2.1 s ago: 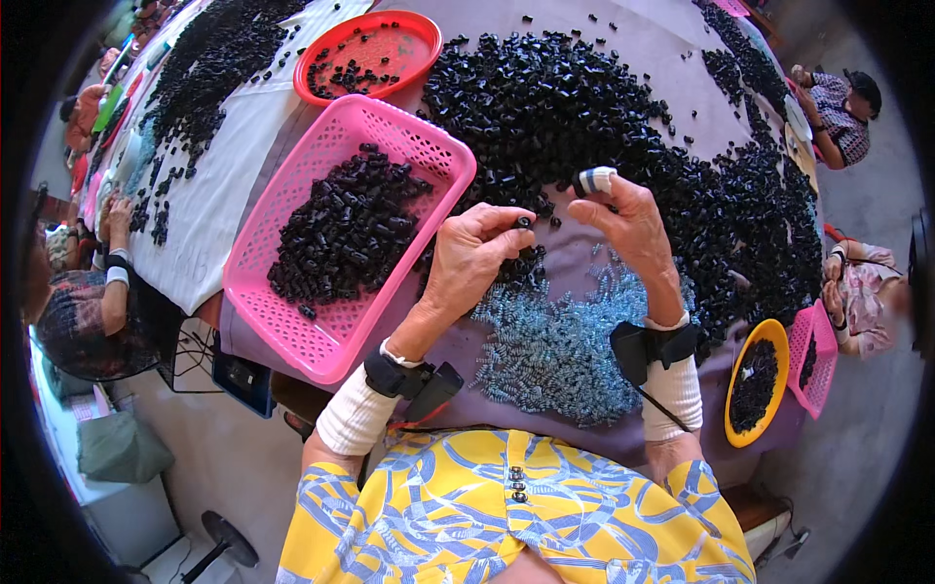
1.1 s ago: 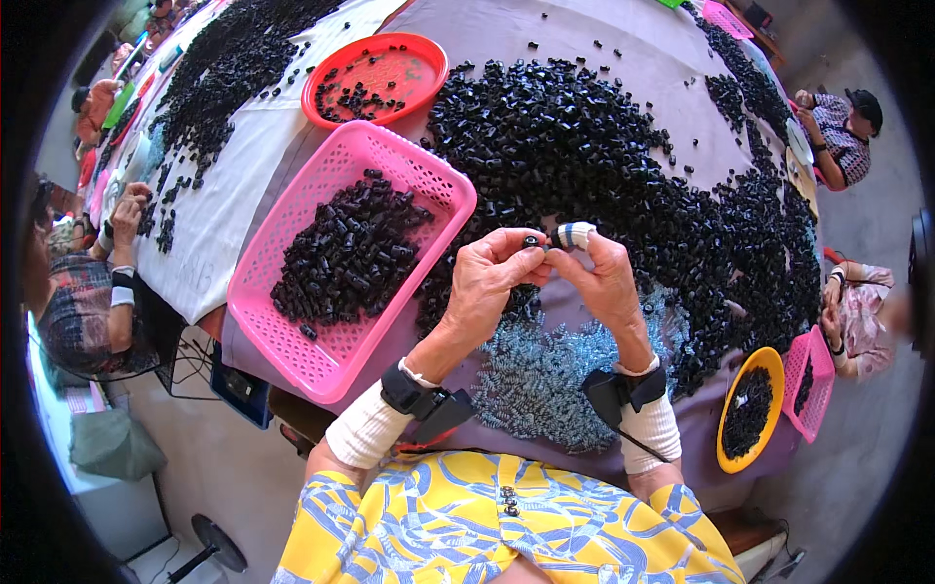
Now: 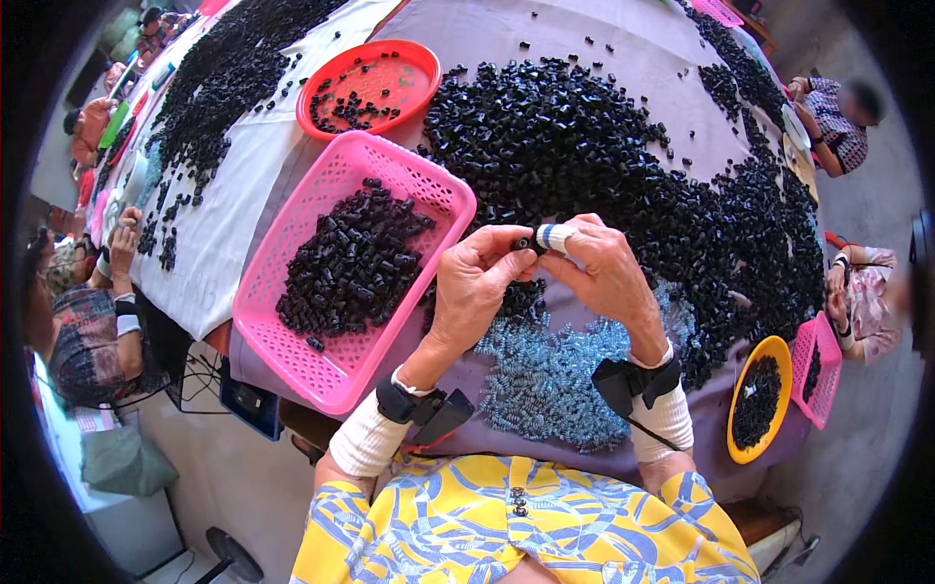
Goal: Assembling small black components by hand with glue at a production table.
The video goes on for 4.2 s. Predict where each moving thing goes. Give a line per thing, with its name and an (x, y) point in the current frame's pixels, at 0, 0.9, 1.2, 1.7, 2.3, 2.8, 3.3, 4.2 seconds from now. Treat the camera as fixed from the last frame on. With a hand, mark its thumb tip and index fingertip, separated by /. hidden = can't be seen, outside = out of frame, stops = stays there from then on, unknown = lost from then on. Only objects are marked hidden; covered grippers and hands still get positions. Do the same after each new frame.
small black plastic shell: (522, 244) (533, 258) (537, 262) (541, 261) (540, 261) (535, 257) (537, 267) (547, 268)
small black plastic cap: (536, 245) (547, 254) (549, 257) (554, 256) (552, 256) (547, 254) (546, 266) (551, 258)
left hand: (527, 251)/(530, 233) (540, 267)/(541, 251) (543, 274)/(544, 256) (547, 271)/(549, 256) (534, 271)/(541, 252) (530, 270)/(537, 249) (527, 278)/(540, 258) (532, 256)/(548, 267)
right hand: (545, 262)/(551, 255) (557, 261)/(560, 250) (558, 266)/(562, 257) (557, 266)/(566, 255) (558, 267)/(563, 258) (554, 268)/(560, 256) (559, 283)/(563, 276) (540, 277)/(561, 264)

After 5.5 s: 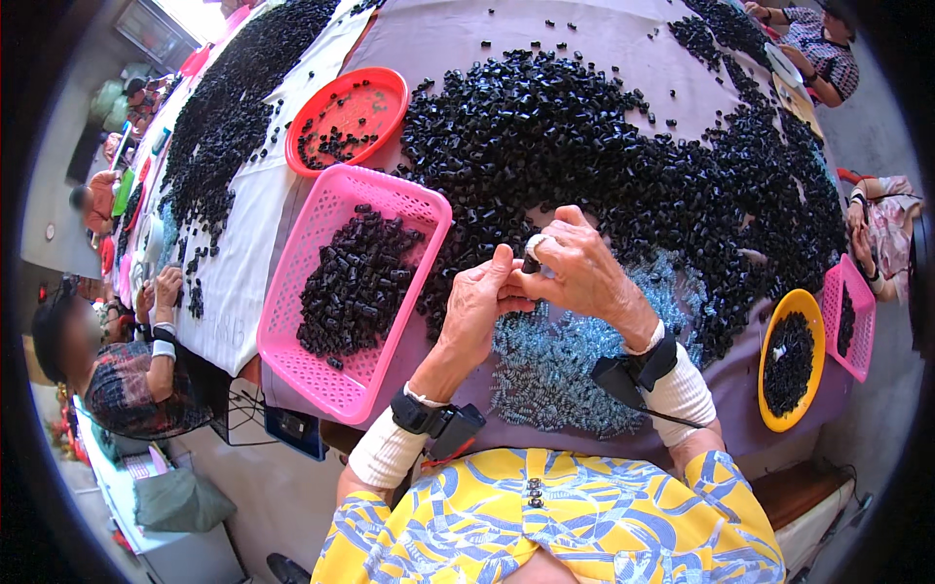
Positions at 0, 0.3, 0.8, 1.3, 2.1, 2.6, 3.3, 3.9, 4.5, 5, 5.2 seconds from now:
small black plastic shell: hidden hidden hidden hidden (547, 236) (509, 250) (488, 255) (496, 258) (502, 259) stops
left hand: (497, 248)/(523, 269) (491, 247)/(522, 269) (505, 260)/(523, 267) (337, 267)/(372, 264) (498, 262)/(504, 257) (501, 250)/(504, 242) (486, 258)/(491, 246) (494, 263)/(499, 251) (504, 263)/(506, 251) stops
right hand: (522, 274)/(541, 263) (525, 275)/(541, 264) (523, 280)/(534, 252) (558, 235)/(557, 229) (549, 250)/(555, 238) (565, 244)/(576, 235) (593, 240)/(594, 235) (584, 257)/(585, 250) (574, 259)/(573, 255) (578, 256)/(581, 251) (570, 268)/(574, 259)

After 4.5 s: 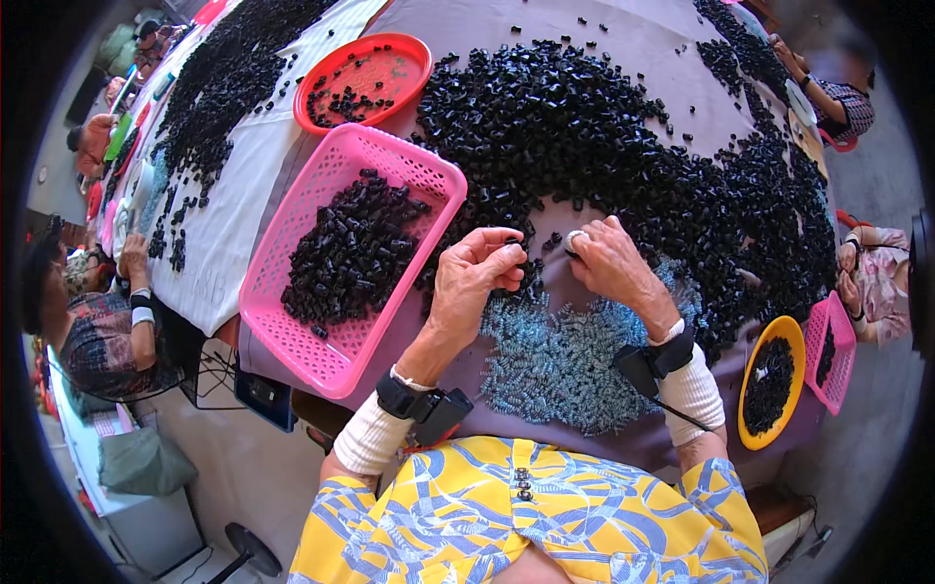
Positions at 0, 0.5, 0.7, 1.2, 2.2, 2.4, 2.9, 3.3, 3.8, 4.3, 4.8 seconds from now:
small black plastic shell: (513, 242) (516, 244) (516, 246) (544, 252) (539, 239) (533, 242) (550, 247) (548, 245) (528, 240) (523, 239) (522, 231)
left hand: (515, 247)/(517, 235) (516, 248)/(520, 237) (519, 251)/(521, 239) (548, 258)/(549, 246) (548, 246)/(551, 235) (550, 248)/(549, 240) (563, 257)/(564, 242) (544, 256)/(552, 232) (526, 249)/(533, 224) (525, 250)/(529, 226) (519, 238)/(522, 226)
right hand: (579, 253)/(579, 250) (583, 251)/(587, 246) (574, 262)/(578, 254) (561, 265)/(576, 255) (560, 243)/(561, 260) (562, 244)/(567, 251) (579, 240)/(586, 235) (570, 245)/(588, 244) (545, 242)/(562, 229) (539, 239)/(558, 230) (564, 278)/(568, 271)

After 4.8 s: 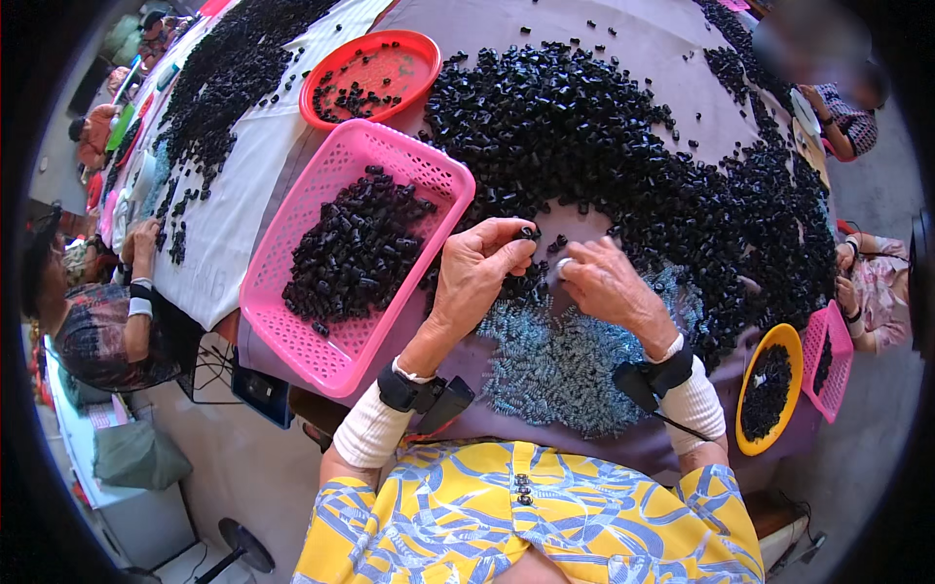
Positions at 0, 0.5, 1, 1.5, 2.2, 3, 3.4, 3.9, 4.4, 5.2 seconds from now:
left hand: (524, 241)/(527, 228) (517, 246)/(520, 233) (527, 238)/(532, 227) (522, 232)/(526, 222) (532, 240)/(533, 223) (523, 244)/(527, 223) (524, 247)/(527, 227) (521, 252)/(531, 229) (523, 235)/(534, 230) (520, 235)/(542, 245)
right hand: (567, 280)/(570, 274) (566, 241)/(569, 235) (550, 243)/(556, 232) (542, 237)/(549, 230) (546, 234)/(555, 226) (551, 237)/(551, 228) (548, 245)/(551, 235) (551, 255)/(552, 247) (529, 249)/(549, 232) (532, 256)/(550, 242)

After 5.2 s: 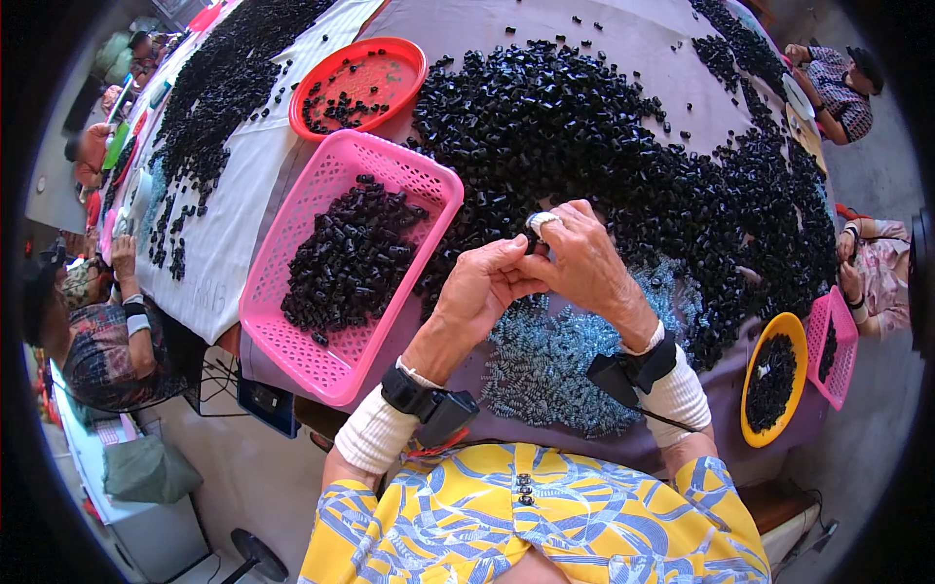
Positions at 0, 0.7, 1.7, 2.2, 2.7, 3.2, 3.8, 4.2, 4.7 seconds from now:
small black plastic shell: hidden hidden hidden (545, 224) (539, 242) (521, 234) (505, 234) (537, 255) (540, 259)
left hand: (512, 237)/(535, 245) (505, 227)/(530, 247) (363, 224)/(400, 225) (468, 235)/(480, 230) (522, 250)/(526, 237) (510, 242)/(520, 229) (491, 237)/(503, 231) (533, 261)/(539, 247) (538, 268)/(543, 250)
right hand: (525, 257)/(543, 242) (519, 258)/(545, 249) (550, 237)/(544, 233) (549, 234)/(548, 225) (539, 257)/(545, 239) (553, 239)/(567, 225) (588, 263)/(593, 256) (575, 262)/(586, 252) (555, 264)/(562, 248)

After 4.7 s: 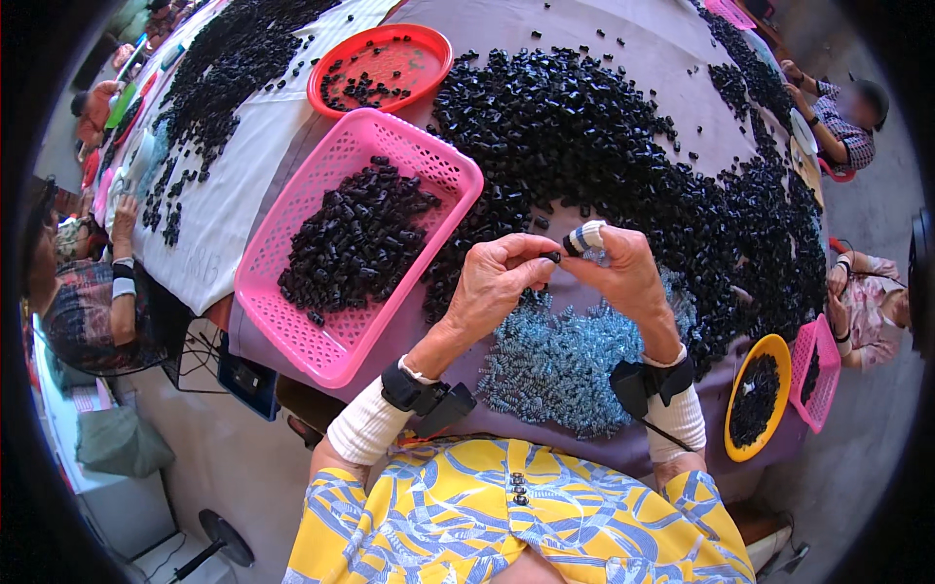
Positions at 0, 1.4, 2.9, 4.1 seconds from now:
small black plastic shell: (551, 257) (540, 243) (536, 228) (538, 234)
left hand: (548, 265)/(554, 249) (538, 250)/(545, 233) (534, 232)/(543, 225) (538, 244)/(544, 224)
right hand: (565, 263)/(574, 248) (552, 241)/(550, 227) (553, 254)/(563, 237) (557, 240)/(567, 233)

